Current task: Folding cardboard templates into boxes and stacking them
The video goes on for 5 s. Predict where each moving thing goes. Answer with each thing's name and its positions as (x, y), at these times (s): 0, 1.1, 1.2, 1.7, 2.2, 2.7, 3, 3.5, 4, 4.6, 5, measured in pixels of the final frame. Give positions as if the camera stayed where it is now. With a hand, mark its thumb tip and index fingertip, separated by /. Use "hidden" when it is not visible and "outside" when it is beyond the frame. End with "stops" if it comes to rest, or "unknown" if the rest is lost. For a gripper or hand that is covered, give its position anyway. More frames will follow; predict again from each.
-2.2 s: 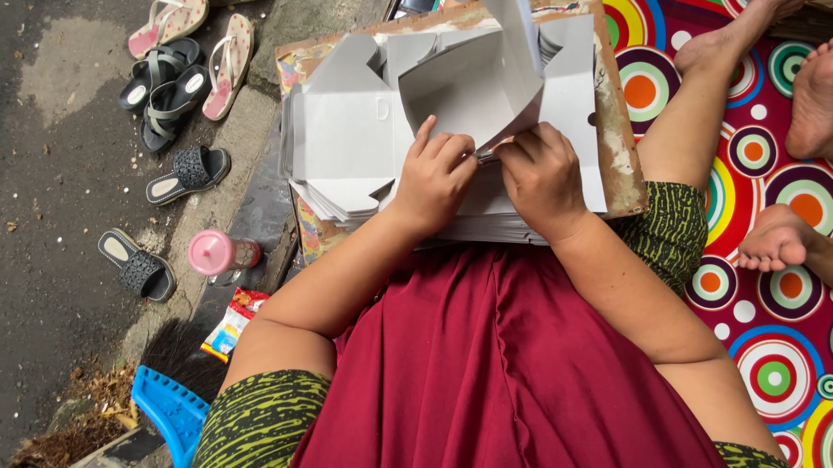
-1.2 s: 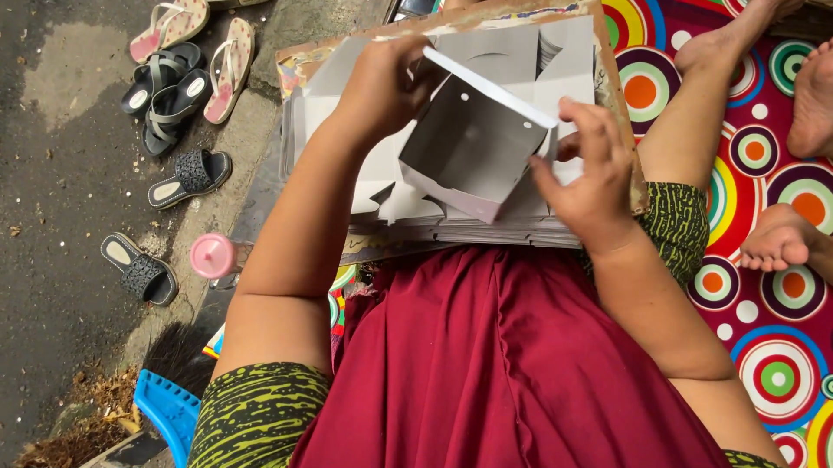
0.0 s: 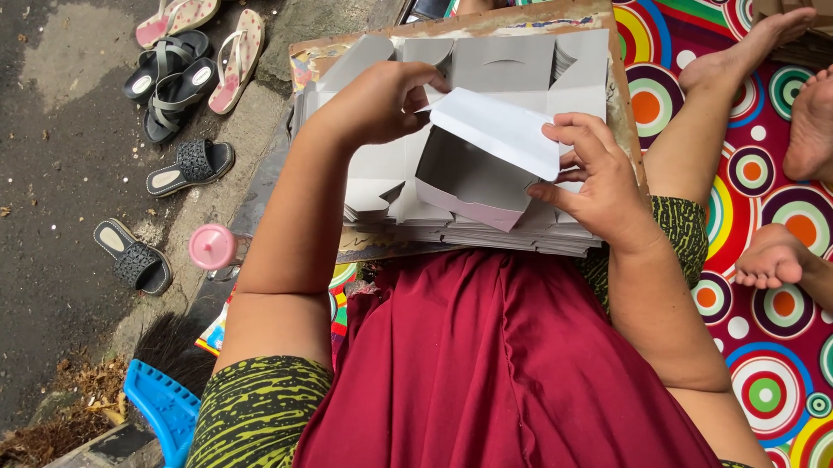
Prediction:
white folded cardboard box: (487, 156) (487, 157) (487, 158) (484, 157) (489, 156) (489, 154) (487, 154) (488, 151) (487, 152) (490, 153) (516, 150)
left hand: (420, 121)/(447, 95) (440, 157)/(451, 99) (442, 164)/(449, 104) (427, 160)/(442, 120) (441, 176)/(441, 121) (459, 190)/(444, 115) (467, 187)/(440, 117) (435, 179)/(438, 120) (429, 180)/(436, 119) (431, 174)/(441, 126) (443, 195)/(442, 141)
right hand: (531, 189)/(546, 135) (533, 218)/(546, 138) (531, 213)/(545, 138) (519, 216)/(524, 160) (524, 209)/(528, 153) (519, 211)/(523, 156) (505, 210)/(523, 158) (505, 203)/(520, 157) (514, 208)/(518, 154) (514, 214)/(503, 167) (540, 196)/(603, 116)

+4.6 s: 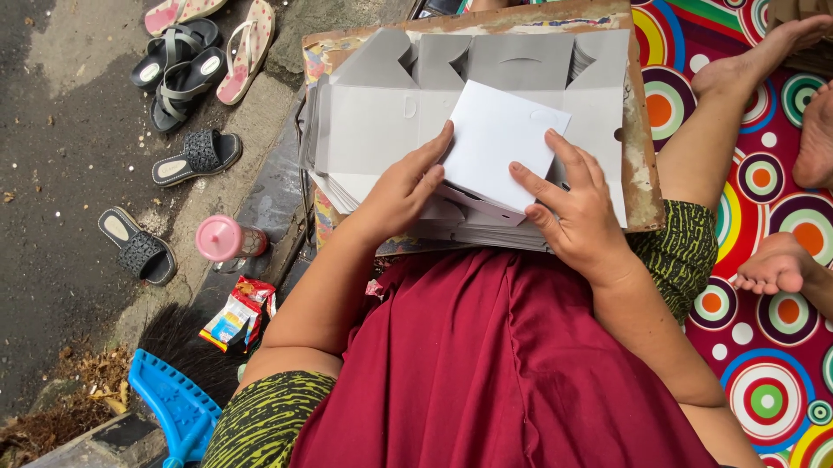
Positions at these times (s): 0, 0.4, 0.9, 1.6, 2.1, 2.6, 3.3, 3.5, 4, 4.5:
white folded cardboard box: (502, 149) (529, 148) outside hidden hidden hidden hidden hidden hidden hidden
flat white cardboard box template: (429, 114) (429, 114) (429, 114) (429, 114) (429, 114) (505, 118) (503, 109) (500, 108) (504, 113) (503, 102)
left hand: (442, 169)/(454, 121) (454, 191)/(454, 137) (470, 229)/(467, 154) (469, 224)/(468, 180) (476, 216)/(474, 188) (470, 186)/(475, 190) (487, 164)/(496, 167) (488, 163)/(498, 166) (512, 172)/(520, 177) (504, 189)/(508, 156)
right hand: (525, 212)/(515, 164) (552, 194)/(619, 116) (730, 49)/(711, 7) (610, 240)/(610, 179) (606, 237)/(607, 179) (620, 206)/(615, 191) (580, 166)/(580, 171) (567, 166)/(564, 166) (548, 175)/(538, 179) (591, 158)/(583, 152)

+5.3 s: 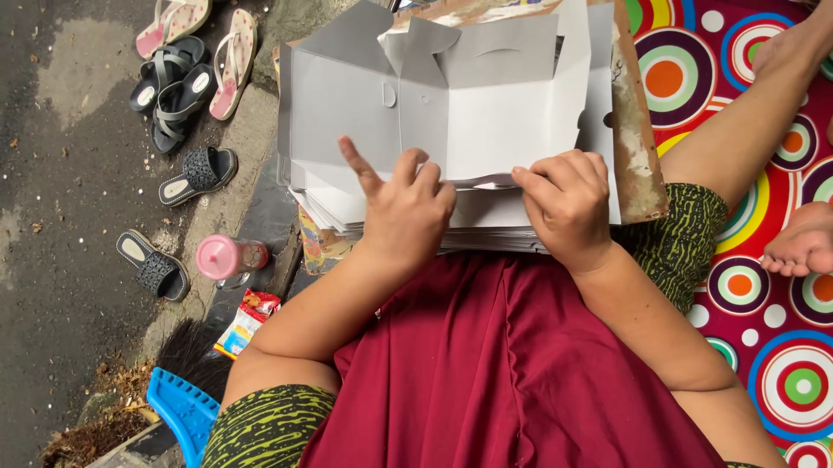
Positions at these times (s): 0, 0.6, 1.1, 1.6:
flat white cardboard box template: (436, 117) (454, 102) (443, 115) (445, 130)
left hand: (439, 178)/(441, 195) (502, 161)/(501, 159) (431, 257)/(431, 241) (385, 213)/(376, 188)
right hand: (527, 172)/(515, 171) (523, 167)/(519, 171) (527, 165)/(520, 169) (539, 176)/(534, 184)

